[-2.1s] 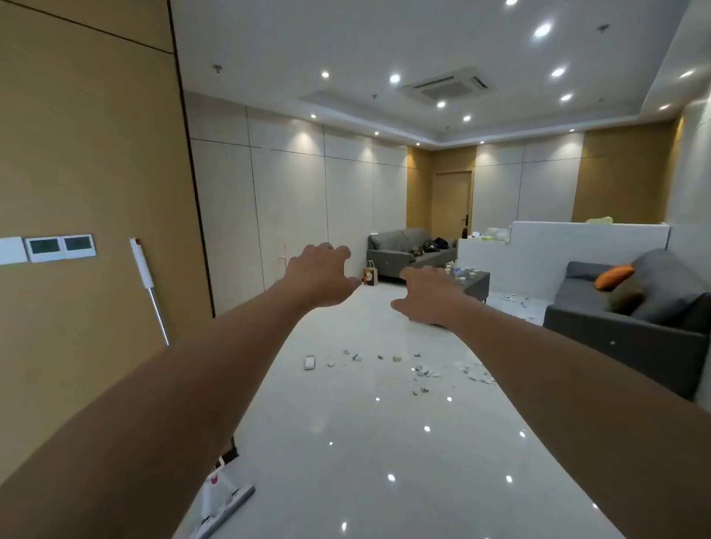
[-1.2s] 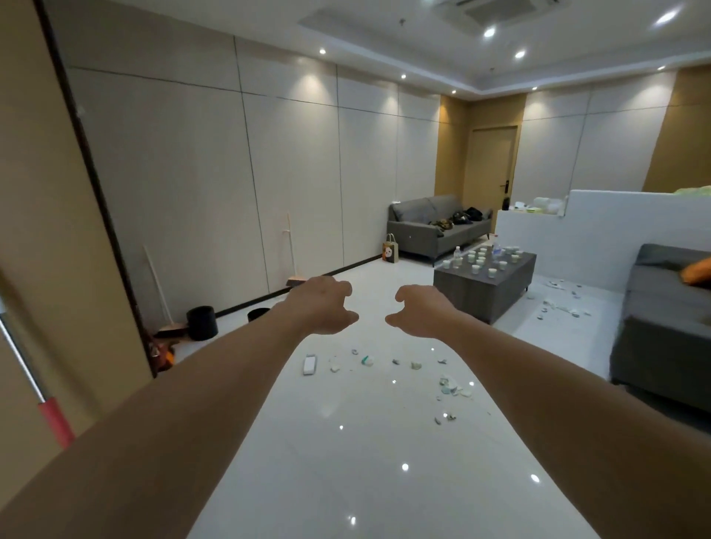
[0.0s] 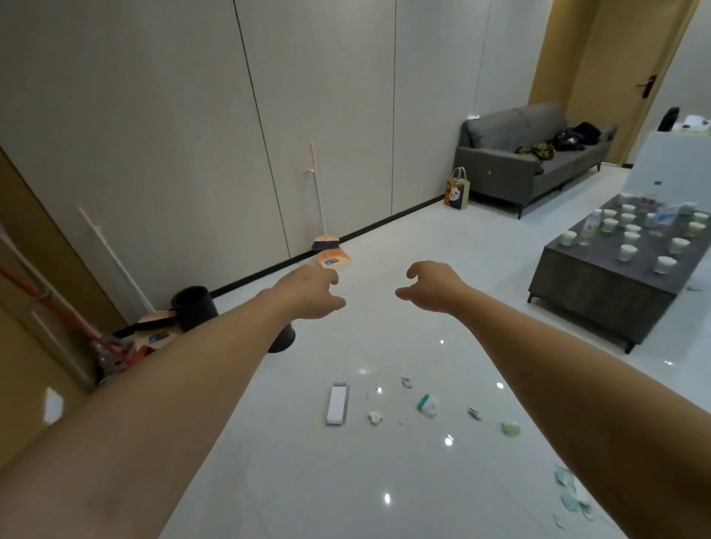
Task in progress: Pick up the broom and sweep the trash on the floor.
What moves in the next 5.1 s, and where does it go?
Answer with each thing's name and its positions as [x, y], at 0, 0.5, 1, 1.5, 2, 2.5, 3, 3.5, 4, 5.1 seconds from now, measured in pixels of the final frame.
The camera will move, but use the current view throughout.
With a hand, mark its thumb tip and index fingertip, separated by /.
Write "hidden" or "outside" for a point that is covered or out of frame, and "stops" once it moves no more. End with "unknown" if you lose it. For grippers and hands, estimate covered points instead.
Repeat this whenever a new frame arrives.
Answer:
peach broom with white shaft: [320, 202] [320, 202] [320, 202] [320, 202] [320, 202] [320, 202] [322, 206] [336, 215] [349, 207] [363, 269]
left hand: [344, 299]/[337, 281] [342, 202]/[339, 199] [334, 172]/[331, 172] [321, 157]/[317, 155] [308, 156]/[302, 155] [311, 163]/[307, 159] [320, 176]/[318, 177] [316, 178]/[315, 177] [335, 170]/[343, 171] [379, 215]/[391, 221]
right hand: [399, 288]/[410, 276] [369, 205]/[377, 199] [350, 175]/[355, 172] [336, 160]/[339, 158] [318, 159]/[324, 159] [321, 162]/[321, 173] [318, 180]/[318, 179] [328, 188]/[329, 188] [335, 184]/[335, 185] [355, 231]/[355, 229]

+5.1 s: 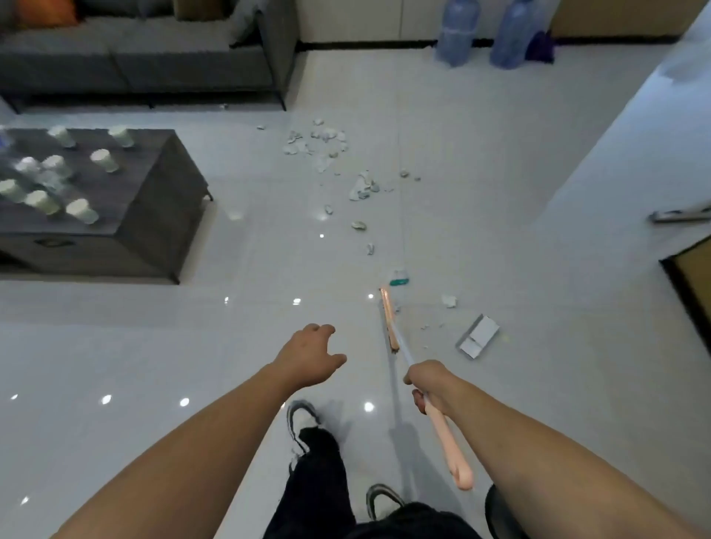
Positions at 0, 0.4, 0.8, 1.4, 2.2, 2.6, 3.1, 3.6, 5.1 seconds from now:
peach broom with white shaft: [410, 361] [430, 320] [440, 320] [517, 320] [467, 283] [462, 305] [397, 280] [439, 269] [371, 224]
small white cardboard box: [479, 336] [479, 336] [479, 336] [479, 336] [447, 252] [432, 223] [403, 219] [332, 242] [332, 242]
clear wrapper with teal strip: [399, 279] [399, 279] [399, 279] [399, 279] [399, 279] [399, 279] [383, 211] [317, 224] [317, 224]
small white paper wad: [449, 301] [449, 301] [449, 301] [449, 301] hidden hidden [416, 247] [353, 207] [353, 207]
left hand: [344, 353]/[330, 325] [352, 267]/[349, 249] [380, 246]/[382, 232] [432, 245]/[426, 235] [424, 250]/[415, 244] [398, 249]/[393, 244] [340, 241]/[337, 237] [359, 209]/[356, 206] [330, 176]/[325, 178]
right hand: [413, 388]/[414, 388] [422, 330]/[423, 327] [429, 319]/[428, 316] [506, 315]/[507, 311] [476, 271]/[475, 266] [456, 292]/[453, 287] [395, 266]/[398, 263] [427, 253]/[426, 253] [366, 206]/[369, 203]

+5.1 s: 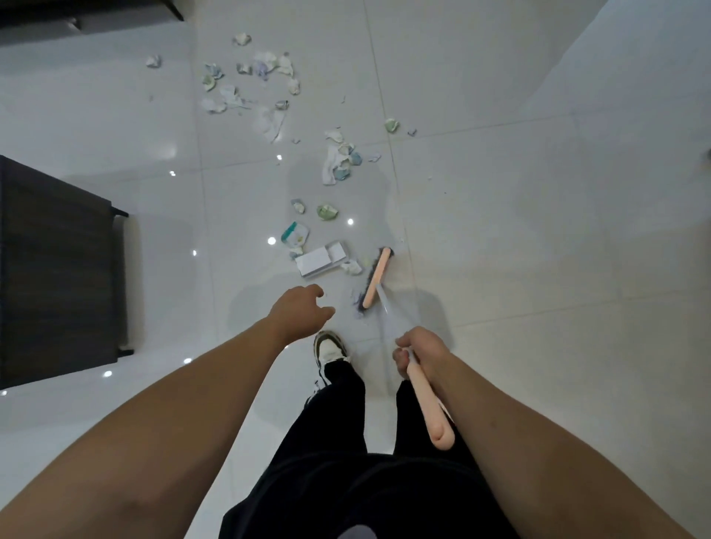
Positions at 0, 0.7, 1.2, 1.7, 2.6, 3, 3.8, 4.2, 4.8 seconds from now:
peach broom with white shaft: [398, 328] [479, 226] [488, 173] [477, 180] [448, 55] [409, 89] [361, 20] [315, 83] outside
white and blue crumpled tissue clump: [340, 159] [340, 159] [340, 159] [340, 159] [340, 159] [335, 186] [307, 209] stops
small green paper wad: [391, 126] [391, 126] [391, 126] [391, 126] [381, 137] [347, 182] hidden hidden hidden
left hand: [330, 306]/[319, 290] [380, 175]/[365, 163] [435, 198]/[409, 200] [437, 198]/[410, 205] [436, 111]/[411, 127] [419, 139]/[397, 158] [321, 110]/[307, 124] [304, 126]/[294, 143] outside
right hand: [401, 348]/[405, 343] [482, 232]/[480, 229] [499, 188]/[496, 190] [494, 190]/[496, 184] [458, 60]/[451, 68] [422, 94]/[419, 101] [367, 26]/[366, 24] [332, 79]/[330, 89] outside

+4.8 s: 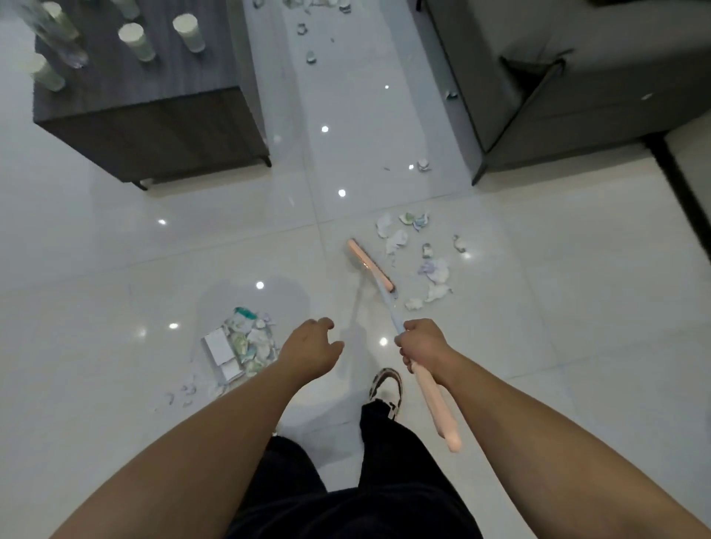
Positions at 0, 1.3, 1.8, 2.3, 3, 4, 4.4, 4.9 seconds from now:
peach broom with white shaft: [398, 326] [343, 352] [338, 361] [357, 309] [412, 230] [427, 123] [345, 165] [329, 144]
white and purple crumpled paper: [434, 270] [289, 317] [247, 345] hidden hidden hidden hidden hidden
white and green paper scraps: [400, 229] [400, 229] [400, 229] [400, 229] [351, 245] [294, 282] [269, 298] [269, 298]
left hand: [340, 339]/[329, 322] [316, 347]/[304, 335] [286, 366]/[276, 356] [311, 309]/[298, 296] [379, 239]/[359, 234] [340, 149]/[329, 147] [299, 160]/[288, 166] [283, 175]/[270, 184]
right hand: [402, 345]/[396, 338] [355, 374]/[346, 372] [349, 381]/[343, 382] [361, 330]/[356, 326] [416, 248]/[417, 242] [429, 130]/[430, 128] [358, 166]/[360, 172] [338, 150]/[329, 146]

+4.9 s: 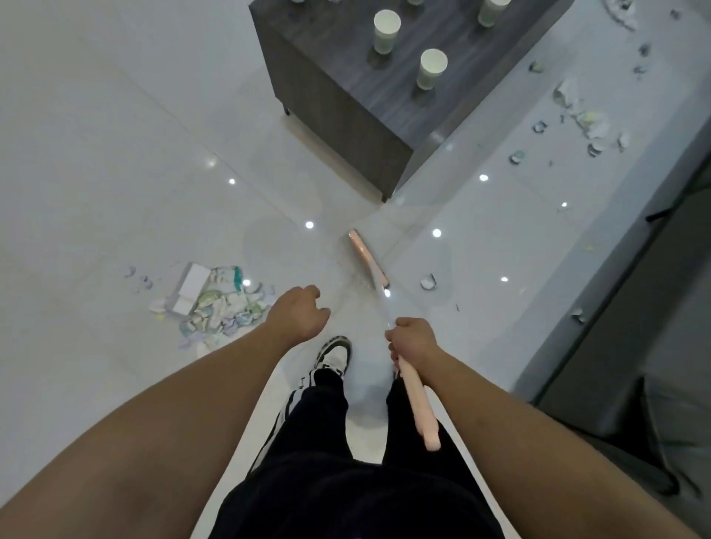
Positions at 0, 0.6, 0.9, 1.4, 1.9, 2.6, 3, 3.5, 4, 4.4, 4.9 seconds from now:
peach broom with white shaft: [392, 325] [435, 334] [424, 327] [572, 335] [665, 313] outside outside outside outside outside outside
white crumpled paper ball: [428, 282] [366, 306] [313, 311] hidden hidden hidden hidden hidden hidden hidden hidden
grey crumpled paper ball: [578, 317] [578, 317] [578, 317] [578, 317] [578, 317] [575, 237] [544, 179] stops
left hand: [326, 307]/[315, 290] [389, 363]/[369, 345] [387, 344]/[366, 326] [489, 278]/[475, 258] [610, 232]/[596, 216] [685, 169]/[666, 165] [706, 108]/[687, 106] [690, 53]/[668, 53] outside/[693, 18] outside outside
right hand: [391, 339]/[390, 325] [443, 348]/[441, 341] [430, 344]/[426, 325] [561, 350]/[559, 347] [655, 313]/[644, 310] outside outside outside outside outside outside

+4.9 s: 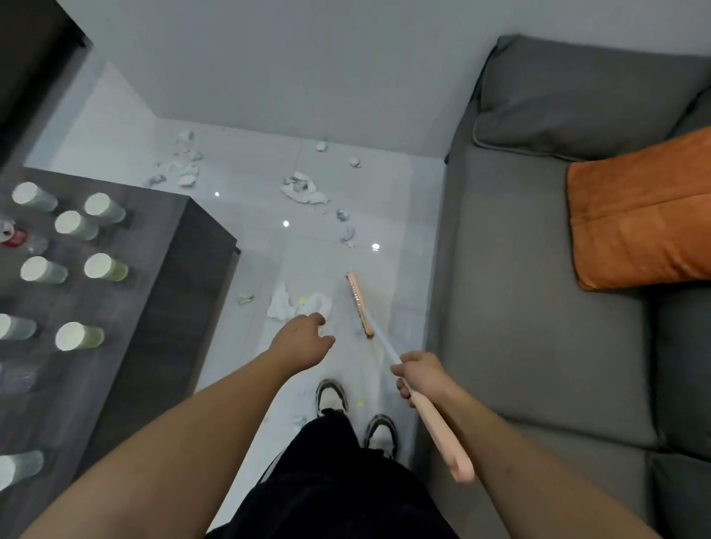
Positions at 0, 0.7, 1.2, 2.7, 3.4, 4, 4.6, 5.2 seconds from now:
peach broom with white shaft: [391, 351] [360, 173] [348, 72] [362, 101] [348, 176] [375, 74] [364, 92] [294, 44]
bluish crumpled paper scraps: [345, 227] [345, 227] [345, 227] [341, 152] [299, 276] [306, 263] [306, 263] hidden
small white paper ball: [354, 162] [354, 162] [351, 152] hidden [332, 96] [345, 59] [318, 121] hidden
left hand: [331, 336]/[321, 318] [282, 163]/[272, 160] [282, 118]/[269, 129] [339, 209]/[331, 222] [333, 209]/[322, 222] [343, 140]/[331, 154] [345, 91]/[333, 107] [274, 74]/[263, 92]
right hand: [393, 370]/[399, 360] [367, 185]/[367, 178] [355, 80]/[355, 83] [370, 106]/[369, 106] [358, 174]/[354, 172] [387, 79]/[386, 81] [377, 83]/[373, 92] [308, 46]/[308, 44]

